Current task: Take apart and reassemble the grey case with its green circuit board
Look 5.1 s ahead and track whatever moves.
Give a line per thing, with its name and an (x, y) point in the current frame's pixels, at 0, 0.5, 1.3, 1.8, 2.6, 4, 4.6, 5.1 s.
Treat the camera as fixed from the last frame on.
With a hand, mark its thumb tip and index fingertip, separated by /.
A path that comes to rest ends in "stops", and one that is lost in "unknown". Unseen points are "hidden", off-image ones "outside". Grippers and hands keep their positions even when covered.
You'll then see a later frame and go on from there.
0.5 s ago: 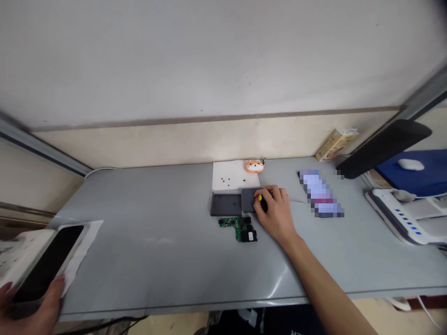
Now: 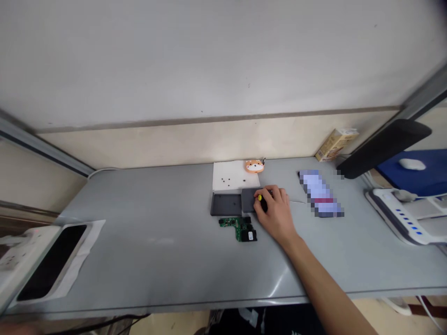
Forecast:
black and yellow screwdriver: (265, 202) (265, 202) (252, 236) (255, 236) (241, 205) (280, 179) (269, 174) (266, 175)
green circuit board: (241, 228) (241, 228) (236, 225) (236, 227) (228, 199) (234, 203) stops
right hand: (258, 200)/(256, 197) (259, 200)/(256, 195) (242, 240)/(242, 228) (246, 243)/(241, 231) (233, 213)/(233, 202) (302, 165)/(280, 174) (283, 162)/(270, 172) (279, 164)/(267, 174)

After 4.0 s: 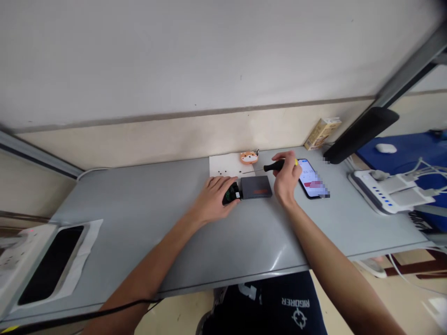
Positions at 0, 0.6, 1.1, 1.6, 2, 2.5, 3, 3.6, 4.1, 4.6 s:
black and yellow screwdriver: (273, 167) (262, 163) (260, 165) (262, 165) (263, 165) (263, 165) (252, 172) (267, 162) (274, 160) (266, 165)
left hand: (237, 199)/(239, 180) (233, 200)/(235, 180) (234, 201)/(235, 181) (234, 200)/(236, 182) (235, 200)/(236, 183) (223, 186)/(226, 181) (224, 183)/(224, 180) (233, 168)/(234, 169) (240, 166)/(241, 167) (233, 173)/(235, 173)
right hand: (292, 152)/(273, 162) (274, 151)/(263, 162) (272, 153)/(261, 164) (273, 154)/(263, 165) (274, 154)/(265, 164) (276, 152)/(264, 163) (265, 159)/(254, 170) (282, 149)/(268, 160) (287, 149)/(274, 158) (279, 151)/(267, 163)

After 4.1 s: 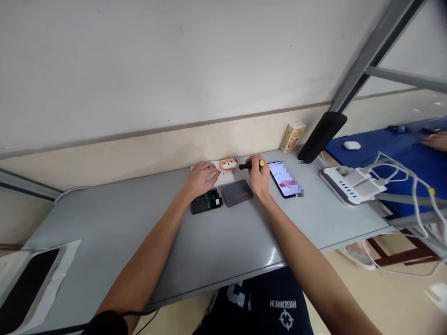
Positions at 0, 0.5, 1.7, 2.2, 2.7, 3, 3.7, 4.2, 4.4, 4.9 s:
black and yellow screwdriver: (246, 166) (238, 171) (229, 176) (229, 178) (233, 174) (235, 173) (238, 171) stops
left hand: (219, 174)/(221, 174) (211, 181)/(213, 181) (207, 206)/(210, 189) (199, 197)/(204, 186) (96, 234)/(93, 221) (101, 234)/(99, 220) (102, 236)/(98, 225) (101, 241)/(102, 228) (96, 244)/(98, 231) (83, 275)/(86, 252)
right hand: (255, 155)/(247, 164) (247, 158)/(239, 169) (237, 156)/(234, 170) (236, 159)/(234, 174) (244, 155)/(239, 169) (244, 154)/(240, 168) (248, 152)/(242, 166) (250, 152)/(245, 167) stops

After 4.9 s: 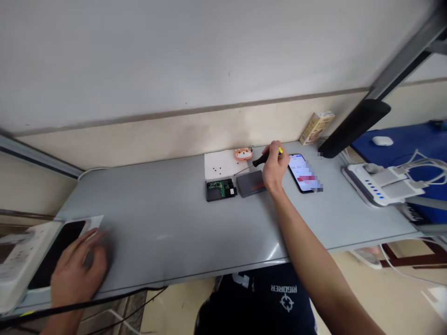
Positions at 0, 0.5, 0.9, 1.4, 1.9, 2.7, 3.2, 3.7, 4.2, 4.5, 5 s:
black and yellow screwdriver: (260, 160) (256, 163) (245, 169) (240, 172) (238, 174) (231, 171) (237, 166) (232, 164) (232, 164) (237, 160) (239, 161)
left hand: (107, 247)/(109, 227) (172, 208)/(177, 199) (232, 193)/(232, 178) (230, 196)/(232, 183) (230, 196)/(228, 189) (230, 198)/(228, 191) (230, 197)/(228, 190) (231, 198)/(228, 191) (232, 199)/(228, 188) (226, 191)/(226, 189) (224, 188)/(226, 188)
right hand: (276, 141)/(266, 156) (271, 142)/(263, 158) (253, 149)/(249, 164) (243, 155)/(243, 168) (240, 157)/(241, 169) (227, 152)/(236, 165) (239, 147)/(232, 158) (240, 146)/(233, 154) (241, 144)/(233, 154) (250, 139)/(239, 152) (252, 139)/(241, 152)

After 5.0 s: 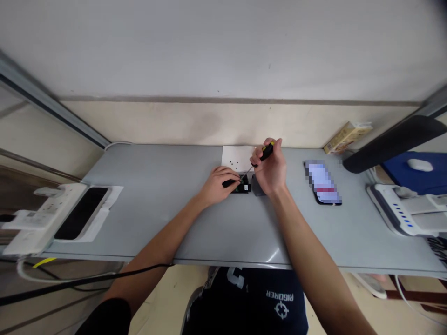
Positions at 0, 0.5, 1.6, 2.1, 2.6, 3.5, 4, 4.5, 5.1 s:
black and yellow screwdriver: (263, 156) (262, 156) (254, 159) (249, 162) (252, 160) (258, 160) (252, 161) (257, 160) (262, 161)
left hand: (239, 182)/(241, 182) (244, 192)/(246, 173) (244, 193)/(248, 175) (244, 192)/(248, 175) (244, 192)/(246, 175) (243, 191)/(241, 184) stops
right hand: (282, 136)/(266, 148) (277, 137)/(262, 149) (263, 143)/(256, 153) (254, 150)/(254, 157) (262, 143)/(247, 149) (265, 144)/(258, 155) (257, 149)/(255, 156) (269, 141)/(256, 158) (265, 144)/(263, 156)

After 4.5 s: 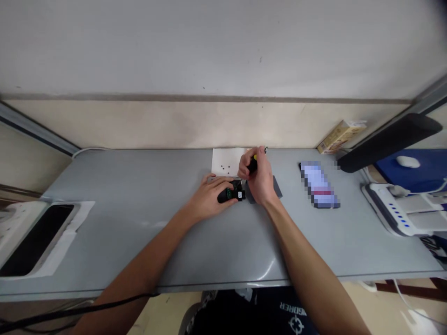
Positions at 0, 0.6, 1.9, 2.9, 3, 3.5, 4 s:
right hand: (264, 145)/(249, 165) (259, 149)/(257, 162) (263, 144)/(247, 155) (269, 142)/(252, 155) (266, 143)/(251, 153) (266, 143)/(255, 156) (261, 148)/(262, 160)

